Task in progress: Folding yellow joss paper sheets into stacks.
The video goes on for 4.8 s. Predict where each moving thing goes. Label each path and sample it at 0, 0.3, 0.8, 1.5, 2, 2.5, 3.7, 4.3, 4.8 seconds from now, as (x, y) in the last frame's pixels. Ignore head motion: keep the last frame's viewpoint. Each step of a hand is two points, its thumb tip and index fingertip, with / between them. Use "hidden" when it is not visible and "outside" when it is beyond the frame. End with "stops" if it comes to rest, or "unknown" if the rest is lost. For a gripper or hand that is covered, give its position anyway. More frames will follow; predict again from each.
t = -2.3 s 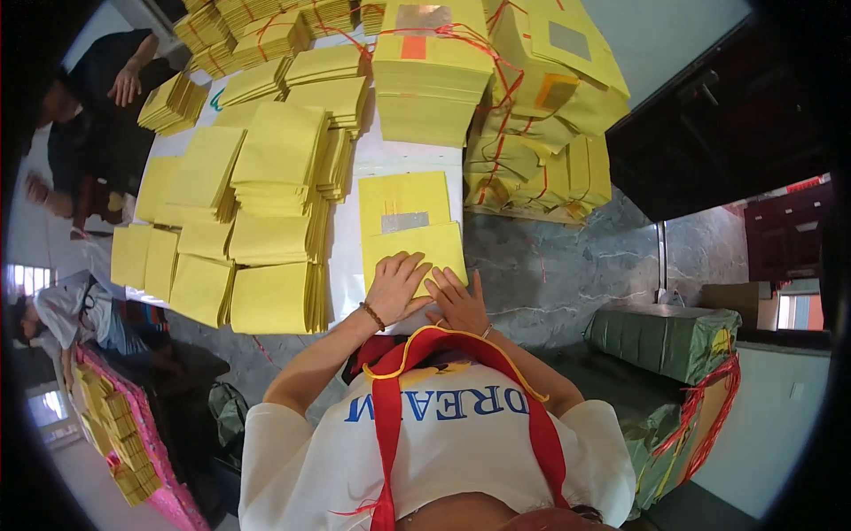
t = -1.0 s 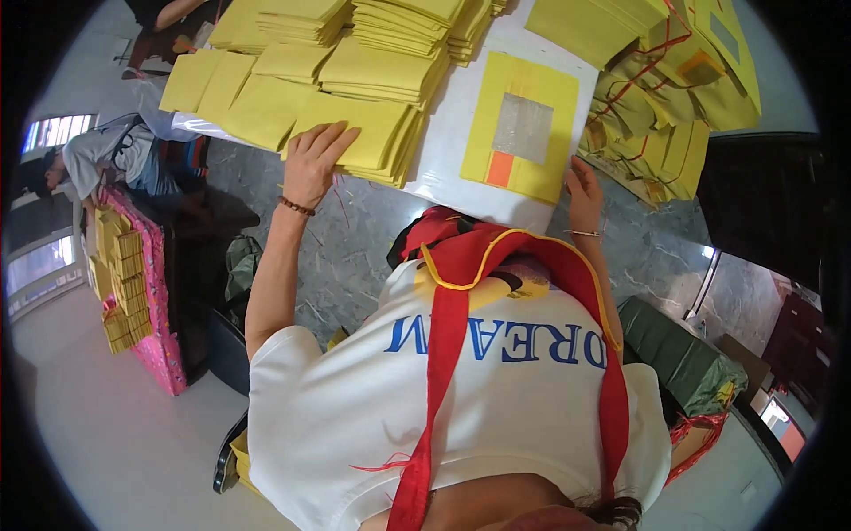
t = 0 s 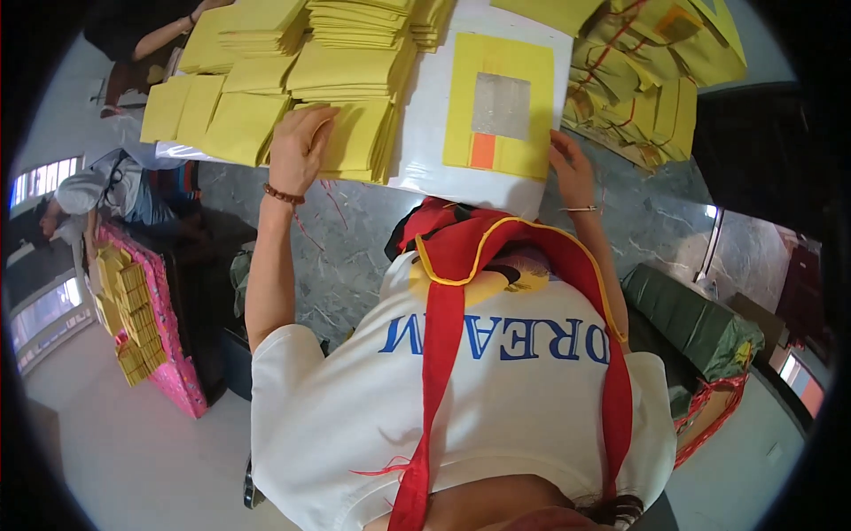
left hand: (336, 127)/(341, 113) (473, 140)/(486, 131) (478, 143)/(483, 131) (474, 155)/(477, 147) (471, 149)/(476, 142) (468, 155)/(474, 146) (473, 162)/(484, 143) (467, 156)/(480, 143) (466, 153)/(494, 128)
right hand: (552, 151)/(553, 134) (546, 150)/(548, 133) (543, 145)/(549, 122) (561, 129)/(551, 120) (551, 139)/(539, 133) (539, 137)/(530, 149) (550, 137)/(541, 134) (547, 135)/(537, 131) (534, 146)/(553, 117)

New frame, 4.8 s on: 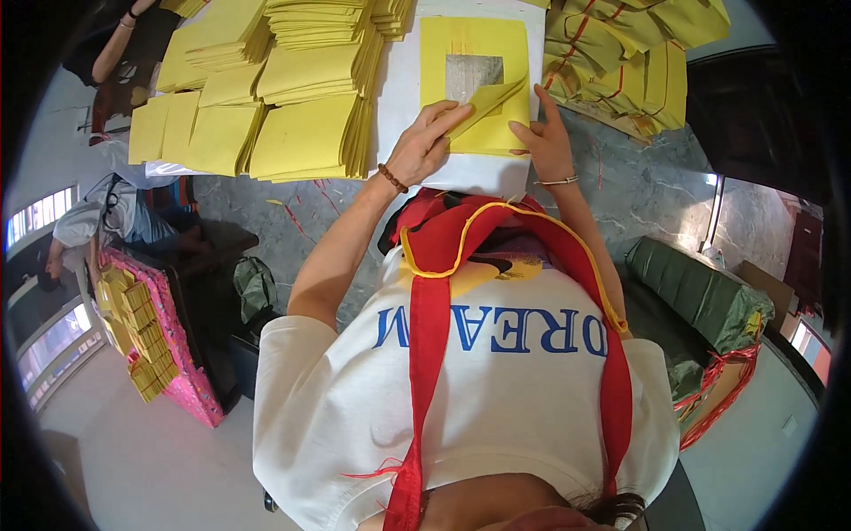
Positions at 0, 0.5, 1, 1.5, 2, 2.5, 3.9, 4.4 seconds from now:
bunch of yellow joss sheets with foil and orange mark: (475, 85) (475, 85) (475, 85) (473, 77) (477, 75) (453, 61) (429, 86) (411, 79)
left hand: (444, 139)/(468, 110) (450, 144)/(455, 115) (468, 138)/(472, 113) (448, 115)/(447, 115) (460, 127)/(459, 119) (462, 70)/(462, 57) (423, 83)/(443, 57) (404, 74)/(423, 45)
right hand: (513, 124)/(531, 93) (507, 107)/(522, 83) (508, 108)/(522, 86) (530, 119)/(540, 100) (516, 64)/(493, 67) (452, 97)/(475, 63) (519, 153)/(529, 129) (504, 120)/(530, 90)

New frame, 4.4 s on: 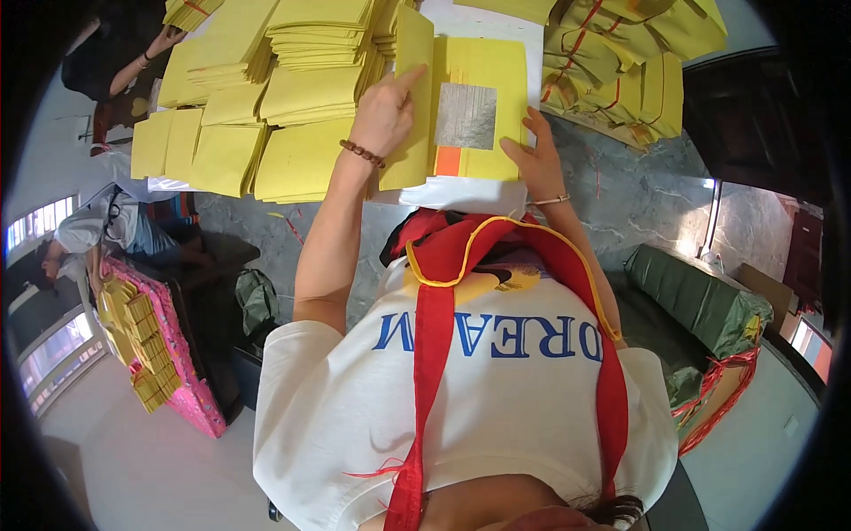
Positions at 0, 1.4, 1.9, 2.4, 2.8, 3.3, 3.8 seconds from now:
single yellow joss sheet with silver foil: (468, 114) (564, 134) (526, 104) (549, 109) (565, 72) outside outside
bunch of yellow joss sheets with foil and orange mark: (411, 104) (428, 107) (401, 98) (415, 100) (423, 111) (434, 105) (429, 118)
left hand: (404, 99)/(422, 68) (425, 111)/(442, 85) (398, 103)/(412, 68) (413, 106)/(426, 79) (424, 126)/(440, 96) (434, 134)/(452, 106) (432, 139)/(450, 112)
right hand: (502, 142)/(527, 110) (589, 136)/(596, 111) (553, 112)/(553, 95) (574, 121)/(570, 109) (606, 89)/(602, 73) outside outside

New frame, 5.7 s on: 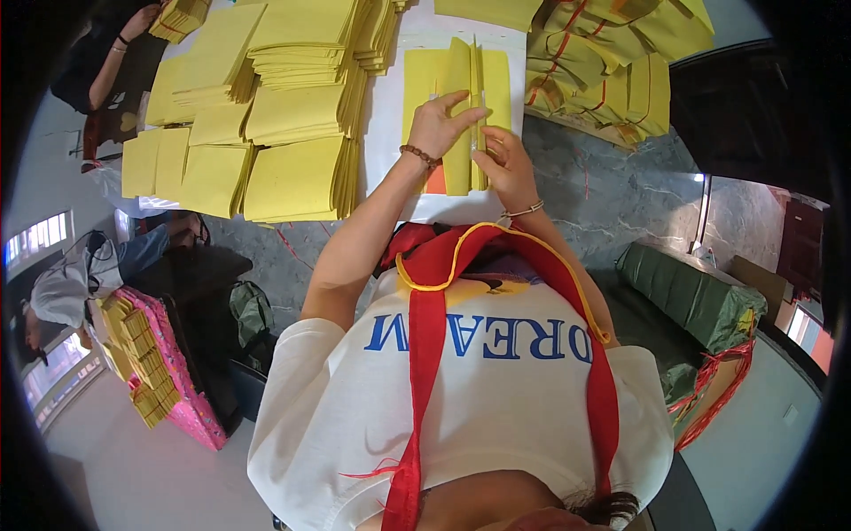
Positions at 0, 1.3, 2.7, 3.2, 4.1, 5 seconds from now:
bunch of yellow joss sheets with foil and orange mark: (457, 117) (465, 116) (466, 116) (465, 115) (462, 115) (485, 104)
left hand: (483, 114)/(463, 98) (474, 111)/(465, 105) (470, 115)/(467, 111) (487, 114)/(476, 100) (477, 113)/(469, 102) (442, 111)/(432, 78)

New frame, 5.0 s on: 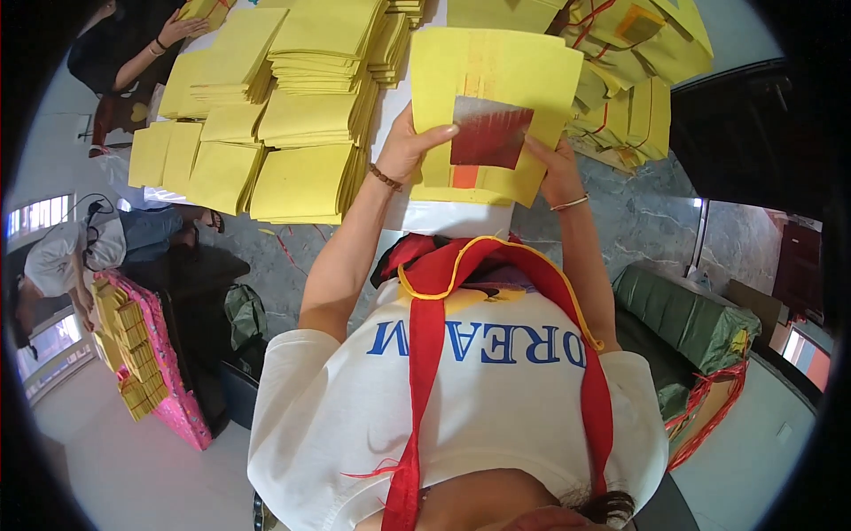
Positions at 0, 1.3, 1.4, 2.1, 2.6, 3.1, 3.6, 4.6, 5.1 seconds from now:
bunch of yellow joss sheets with foil and orange mark: (491, 122) (484, 120) (486, 121) (483, 140) (489, 136) (512, 135) (487, 161) (468, 153) (465, 150)
left hand: (450, 126)/(442, 94) (427, 131)/(425, 124) (429, 132)/(426, 124) (434, 151)/(430, 130) (436, 144)/(437, 133) (445, 124)/(441, 86) (441, 182)/(463, 167) (431, 163)/(422, 150) (443, 156)/(429, 128)
right hand: (527, 138)/(527, 122) (555, 126)/(567, 86) (554, 122)/(569, 84) (543, 154)/(542, 126) (571, 140)/(565, 106) (541, 135)/(532, 125) (520, 153)/(510, 155) (506, 172)/(513, 145) (503, 167)/(509, 146)

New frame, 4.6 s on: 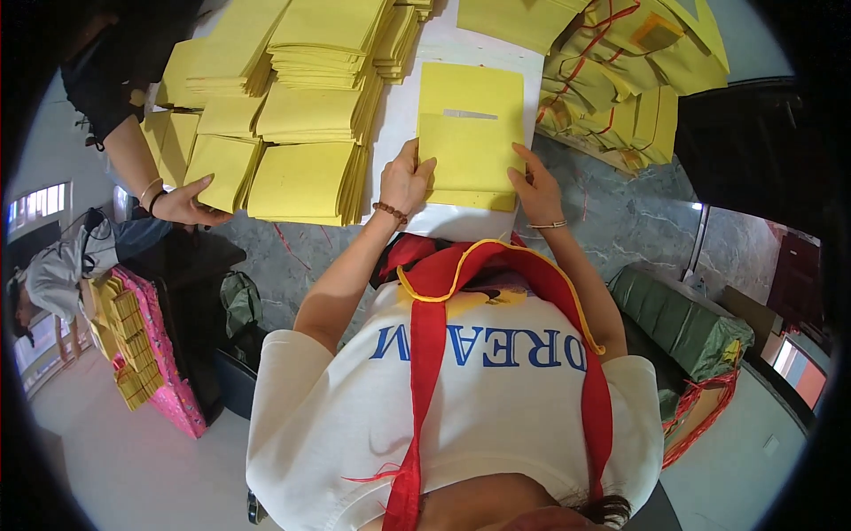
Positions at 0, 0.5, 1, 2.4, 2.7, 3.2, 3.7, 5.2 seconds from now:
bunch of yellow joss sheets with foil and orange mark: (471, 154) (469, 152) (468, 157) (303, 188) stops
left hand: (432, 162)/(424, 148) (446, 157)/(432, 127) (482, 183)/(485, 146) (302, 207)/(309, 180) (309, 212)/(315, 181) (312, 208)/(318, 178) (323, 213)/(311, 170) (477, 141)/(468, 150)
right hand: (509, 174)/(517, 147) (506, 169)/(513, 147) (485, 197)/(498, 164) (412, 197)/(407, 182) (361, 186)/(371, 162) (391, 180)/(399, 154) (528, 175)/(531, 157) (476, 183)/(475, 159)

